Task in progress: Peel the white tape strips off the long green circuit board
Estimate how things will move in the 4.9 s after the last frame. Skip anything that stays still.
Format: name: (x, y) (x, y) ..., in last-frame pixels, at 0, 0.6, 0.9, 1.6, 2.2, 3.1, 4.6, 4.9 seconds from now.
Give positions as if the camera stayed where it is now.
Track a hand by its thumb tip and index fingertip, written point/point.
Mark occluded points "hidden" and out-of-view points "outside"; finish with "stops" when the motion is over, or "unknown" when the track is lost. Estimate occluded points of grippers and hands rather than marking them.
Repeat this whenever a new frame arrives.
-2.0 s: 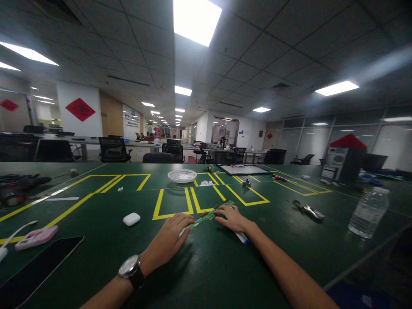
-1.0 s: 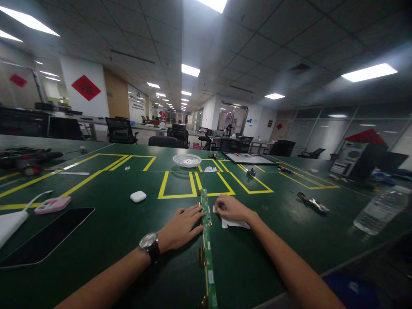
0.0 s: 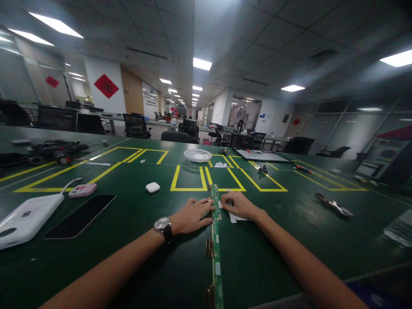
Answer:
long green circuit board: (216, 242) (213, 210) (218, 191) (218, 191) (210, 227) (211, 238) (208, 222) (216, 194)
small white tape piece: (220, 204) hidden hidden (247, 202) (247, 202) (222, 205) hidden hidden
left hand: (213, 220)/(219, 209) (201, 198)/(206, 191) (204, 203)/(209, 197) (206, 206)/(210, 203) (206, 215)/(210, 204) (209, 220)/(215, 209) (199, 198)/(206, 195) (195, 194)/(198, 192)
right hand: (223, 207)/(223, 208) (233, 194)/(228, 195) (244, 194)/(242, 191) (245, 189)/(242, 191) (216, 211)/(211, 206) (224, 207)/(220, 201) (224, 197)/(218, 198) (242, 193)/(241, 192)

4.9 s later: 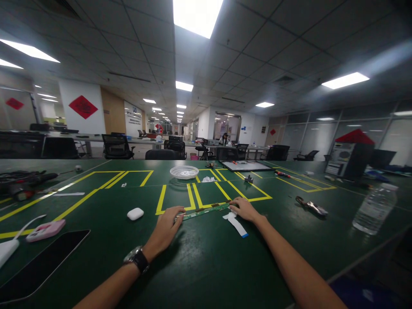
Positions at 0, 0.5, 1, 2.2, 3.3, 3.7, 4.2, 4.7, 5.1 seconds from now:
long green circuit board: (205, 211) (208, 211) (207, 211) (201, 258) (201, 265) (201, 256) (200, 221) (207, 215) (208, 214)
small white tape piece: hidden hidden (231, 216) (226, 210) (204, 223) (204, 224) (214, 221) (223, 218) (229, 216)
left hand: (183, 215)/(186, 212) (189, 225)/(192, 220) (190, 226)/(193, 222) (199, 239)/(204, 227) (199, 239)/(204, 227) (199, 238)/(205, 226) (184, 217)/(190, 213) (191, 232)/(197, 226) (191, 232)/(196, 226)
right hand: (231, 206)/(229, 204) (230, 212)/(229, 204) (232, 203)/(228, 202) (228, 213)/(226, 212) (208, 225)/(207, 227) (205, 223)/(204, 225) (224, 208)/(221, 207) (226, 213)/(222, 205) (226, 206)/(223, 203)

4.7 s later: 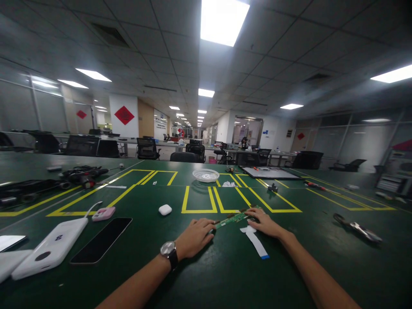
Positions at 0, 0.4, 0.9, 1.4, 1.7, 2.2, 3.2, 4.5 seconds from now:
long green circuit board: (229, 221) (230, 220) (225, 249) (230, 260) (233, 262) (234, 264) (228, 245) (231, 220)
small white tape piece: (245, 226) (251, 225) (249, 224) (247, 223) (234, 226) (231, 227) hidden hidden
left hand: (214, 235)/(220, 230) (214, 235)/(219, 230) (218, 233)/(223, 225) (226, 243)/(229, 234) (224, 244)/(229, 234) (225, 244)/(230, 235) (216, 226)/(222, 222) (219, 229)/(223, 228)
right hand: (249, 221)/(244, 213) (248, 214)/(245, 210) (232, 233)/(225, 225) (249, 228)/(245, 223) (237, 230)/(233, 225) (234, 231)/(229, 226) (244, 220)/(234, 219) (249, 215)/(246, 213)

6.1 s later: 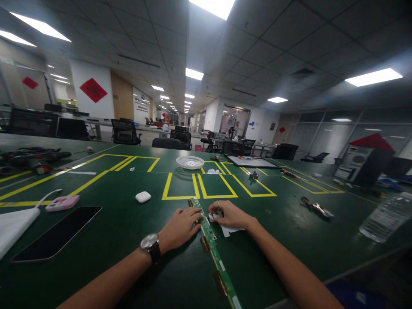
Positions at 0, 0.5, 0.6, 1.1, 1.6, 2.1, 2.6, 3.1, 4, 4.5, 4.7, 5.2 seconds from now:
long green circuit board: (212, 246) (212, 246) (212, 247) (212, 247) (211, 248) (209, 247) (208, 244) (198, 221) (211, 203) stops
small white tape piece: (212, 217) (210, 220) (210, 220) (210, 219) (209, 219) (209, 220) hidden hidden hidden hidden hidden (231, 213)
left hand: (201, 225)/(205, 220) (201, 225)/(204, 219) (201, 225)/(204, 220) (201, 225)/(204, 219) (202, 225)/(206, 220) (205, 230)/(207, 220) (202, 224)/(207, 217) (186, 199)/(191, 198) (193, 209)/(196, 207) stops
right hand: (215, 221)/(210, 214) (214, 223)/(208, 216) (213, 224)/(208, 216) (215, 225)/(209, 214) (212, 224)/(208, 217) (212, 225)/(211, 220) (212, 221)/(207, 221) (225, 204)/(219, 202) (230, 206)/(230, 198) (228, 209)/(229, 198) (228, 211)/(229, 198) (229, 201)/(226, 198)

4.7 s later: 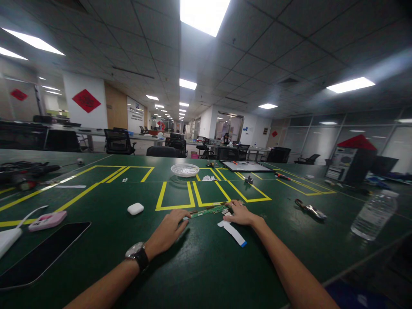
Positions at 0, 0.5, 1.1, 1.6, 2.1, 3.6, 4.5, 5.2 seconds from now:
long green circuit board: (207, 212) (206, 211) (205, 249) (206, 250) (206, 253) (203, 253) (203, 252) (200, 219)
small white tape piece: hidden (226, 220) (224, 218) (222, 216) (208, 222) (205, 225) hidden hidden
left hand: (188, 221)/(192, 218) (187, 218)/(191, 216) (195, 233)/(198, 219) (199, 235)/(200, 225) (196, 233)/(199, 226) (198, 234)/(200, 226) (193, 220)/(196, 212) (183, 213)/(187, 211)
right hand: (223, 219)/(224, 204) (223, 208)/(221, 205) (213, 215)/(211, 212) (221, 222)/(218, 216) (210, 225)/(207, 222) (208, 230)/(204, 225) (205, 225)/(195, 228) (225, 214)/(222, 207)

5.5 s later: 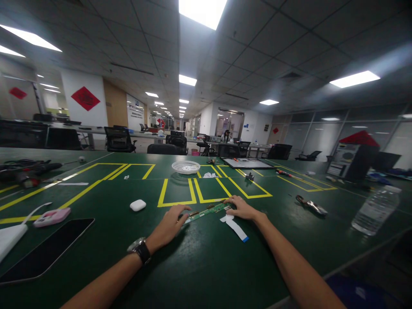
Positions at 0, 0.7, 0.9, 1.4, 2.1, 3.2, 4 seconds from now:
long green circuit board: (205, 213) (207, 211) (209, 210) (207, 244) (213, 261) (208, 253) (205, 208)
small white tape piece: hidden (230, 217) (230, 217) (223, 219) (212, 222) (207, 220) hidden
left hand: (188, 213)/(191, 210) (190, 217)/(193, 216) (191, 220)/(192, 222) (195, 224)/(200, 218) (201, 229)/(204, 220) (202, 229)/(207, 219) (188, 207)/(193, 204)
right hand: (227, 212)/(223, 203) (227, 213)/(224, 202) (226, 205)/(227, 202) (206, 220)/(202, 216) (214, 225)/(211, 219) (209, 224)/(206, 219) (226, 206)/(225, 202)

